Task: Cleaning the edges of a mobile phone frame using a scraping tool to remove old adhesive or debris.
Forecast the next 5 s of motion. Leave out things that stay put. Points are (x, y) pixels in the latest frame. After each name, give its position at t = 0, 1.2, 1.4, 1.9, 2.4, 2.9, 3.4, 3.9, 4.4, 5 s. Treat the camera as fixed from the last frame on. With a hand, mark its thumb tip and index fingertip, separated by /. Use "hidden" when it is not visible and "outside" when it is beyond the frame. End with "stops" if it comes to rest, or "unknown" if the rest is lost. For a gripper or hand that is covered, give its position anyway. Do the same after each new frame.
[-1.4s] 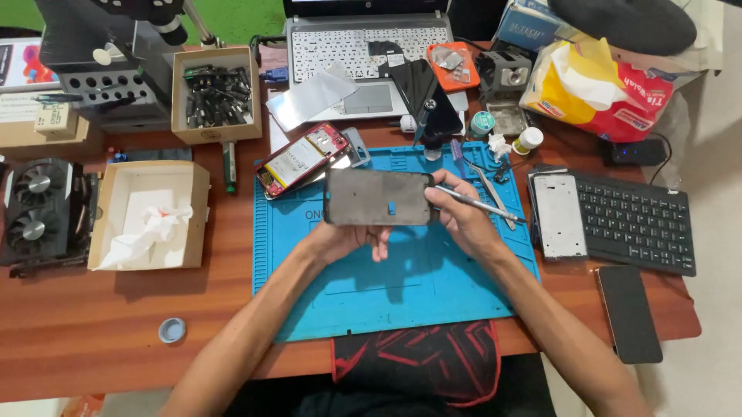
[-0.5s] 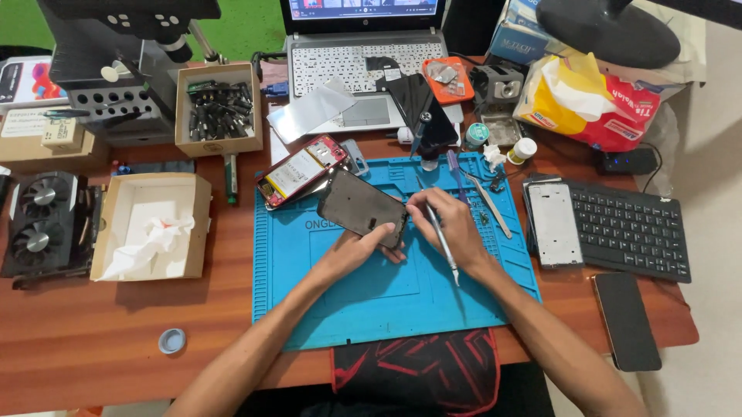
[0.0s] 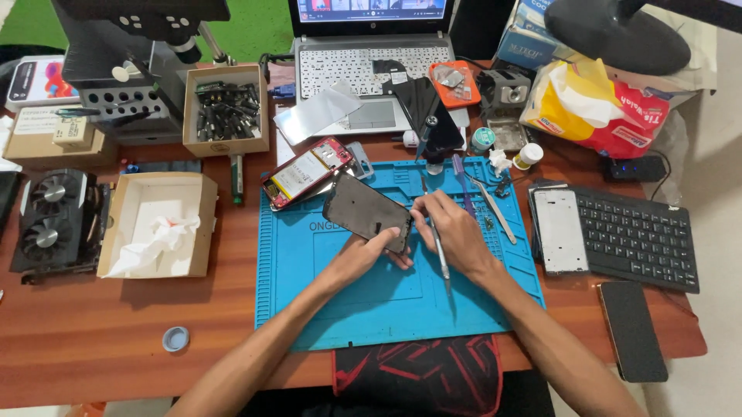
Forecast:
gray mobile phone frame: (368, 213) (353, 206) (350, 207) (349, 204) (348, 202) stops
silver scraping knife: (439, 249) (459, 243) (456, 237) (440, 252) (444, 253) (441, 256) (442, 257) (439, 257) (432, 255) (434, 253)
left hand: (412, 233)/(412, 221) (386, 212)/(408, 215) (381, 208)/(402, 215) (390, 199)/(394, 198) (385, 199)/(388, 194) (377, 206)/(390, 195) (376, 205)/(389, 194) (377, 206)/(388, 194) (396, 192)/(374, 191) (377, 200)/(388, 191)
right hand: (413, 212)/(416, 211) (424, 204)/(424, 221) (429, 213)/(421, 200) (410, 228)/(414, 225) (411, 224)/(413, 223) (410, 234)/(416, 233) stops

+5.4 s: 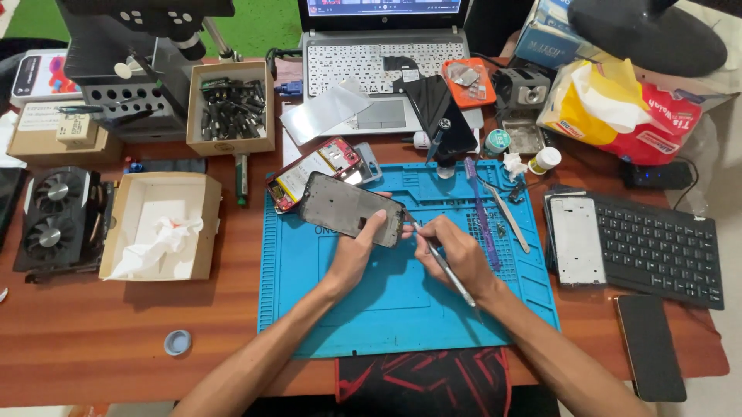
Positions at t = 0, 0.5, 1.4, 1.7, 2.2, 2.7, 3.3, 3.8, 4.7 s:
left hand: (393, 205)/(384, 193) (394, 207)/(385, 191) (400, 207)/(385, 191) (397, 208)/(382, 189) (395, 210)/(374, 192) (389, 215)/(365, 197) (382, 221)/(389, 203) (377, 219)/(388, 202) (376, 222)/(388, 208)
right hand: (413, 236)/(419, 235) (405, 232)/(408, 225) (415, 229)/(421, 225) (418, 230)/(423, 227) (409, 233)/(414, 232) (408, 237)/(413, 234) (414, 233)/(406, 233) (410, 242)/(412, 238) (407, 239)/(410, 238)

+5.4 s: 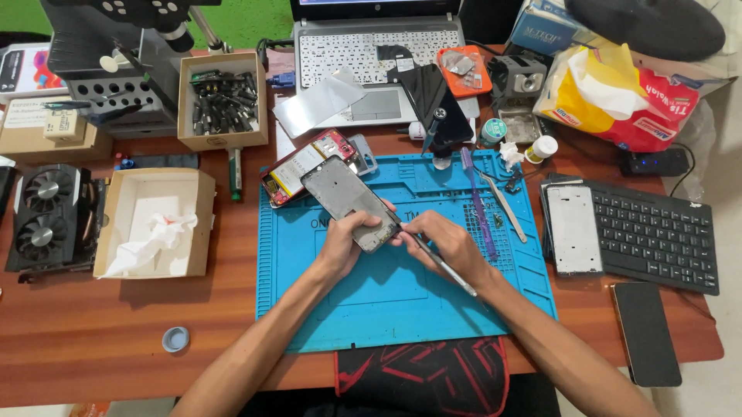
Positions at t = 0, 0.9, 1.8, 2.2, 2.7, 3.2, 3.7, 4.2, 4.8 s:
gray mobile phone frame: (350, 204) (357, 206) (364, 214) stops
left hand: (379, 220)/(390, 206) (383, 210)/(384, 176) (379, 214)/(390, 194) (371, 211)/(380, 190) stops
right hand: (402, 234)/(403, 232) (404, 235)/(405, 234) (402, 234)/(404, 232) (402, 240)/(402, 238) (403, 238)/(402, 234) (402, 241)/(409, 244) (400, 239)/(407, 241) (401, 238)/(409, 242) (401, 242)/(411, 245)

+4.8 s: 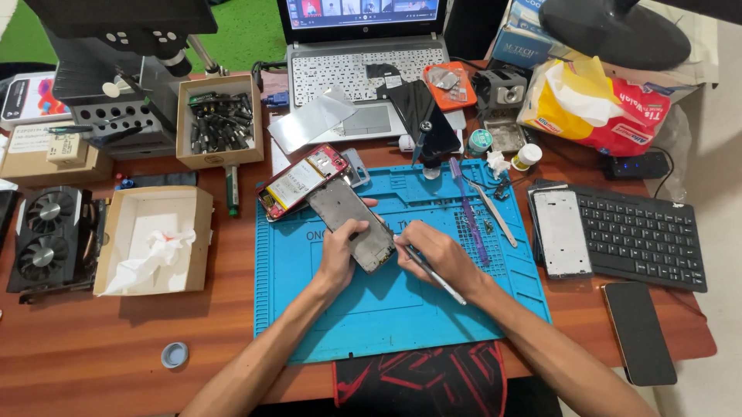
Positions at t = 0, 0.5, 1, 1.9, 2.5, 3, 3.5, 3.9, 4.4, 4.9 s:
right hand: (393, 250)/(403, 252) (390, 245)/(398, 246) (393, 241)/(396, 241) (389, 246)/(397, 250) (392, 249)/(401, 253) (393, 246)/(398, 250) (394, 249)/(401, 252) (392, 247)/(395, 247) (394, 249)/(401, 254) (393, 241)/(390, 239)

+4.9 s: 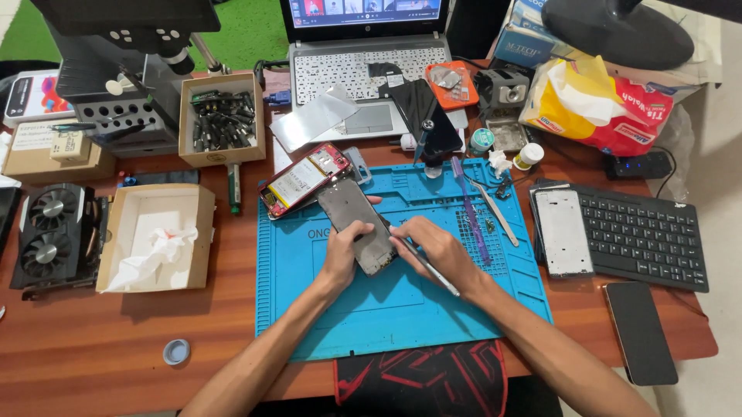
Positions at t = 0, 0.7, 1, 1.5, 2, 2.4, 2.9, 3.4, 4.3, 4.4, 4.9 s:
gray mobile phone frame: (358, 225) (349, 221) (349, 222) (358, 226) (361, 225) (351, 226) (349, 228) (368, 240) (348, 226) (346, 224) (343, 224)
left hand: (373, 222)/(378, 196) (363, 221)/(368, 193) (362, 221)/(367, 194) (373, 226)/(378, 199) (362, 202)/(363, 189) (346, 203)/(356, 193) (342, 201)/(360, 199) (367, 216)/(378, 203) (346, 203)/(358, 190) (344, 203)/(355, 188) (338, 201)/(366, 204)
right hand: (394, 239)/(392, 238) (397, 246)/(400, 250) (396, 250)/(401, 252) (395, 242)/(397, 242) (394, 241)/(393, 237) (395, 244)/(395, 246) (394, 246)/(397, 247) (393, 237)/(391, 234) (391, 247)/(393, 243) stops

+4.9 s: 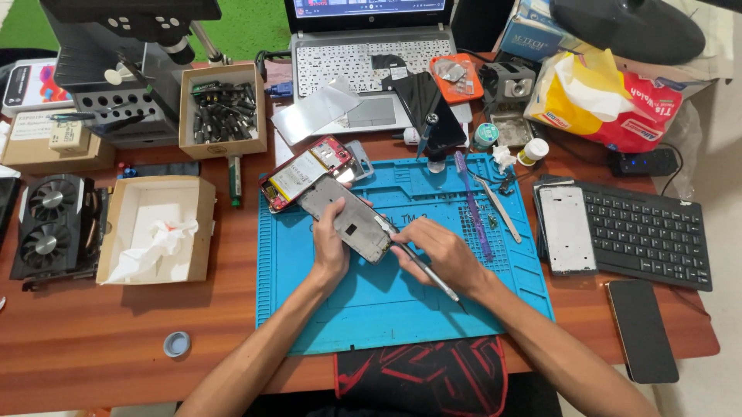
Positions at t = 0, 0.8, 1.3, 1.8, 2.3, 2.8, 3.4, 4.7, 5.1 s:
gray mobile phone frame: (345, 218) (345, 218) (345, 219) (344, 219) (345, 218) (355, 224) (368, 231) stops
left hand: (341, 194)/(370, 198) (339, 193)/(370, 198) (337, 194)/(362, 195) (340, 197)/(356, 186) (339, 195)/(367, 198) (356, 196)/(364, 191) (366, 210)/(376, 198) (365, 206)/(375, 195) (375, 211)/(384, 199)
right hand: (393, 246)/(392, 243) (394, 244)/(394, 241) (395, 244)/(396, 243) (397, 245)/(400, 246) (398, 244)/(401, 245) (396, 240)/(400, 243) (399, 234)/(401, 238) (397, 235)/(404, 239) (397, 229)/(400, 234)

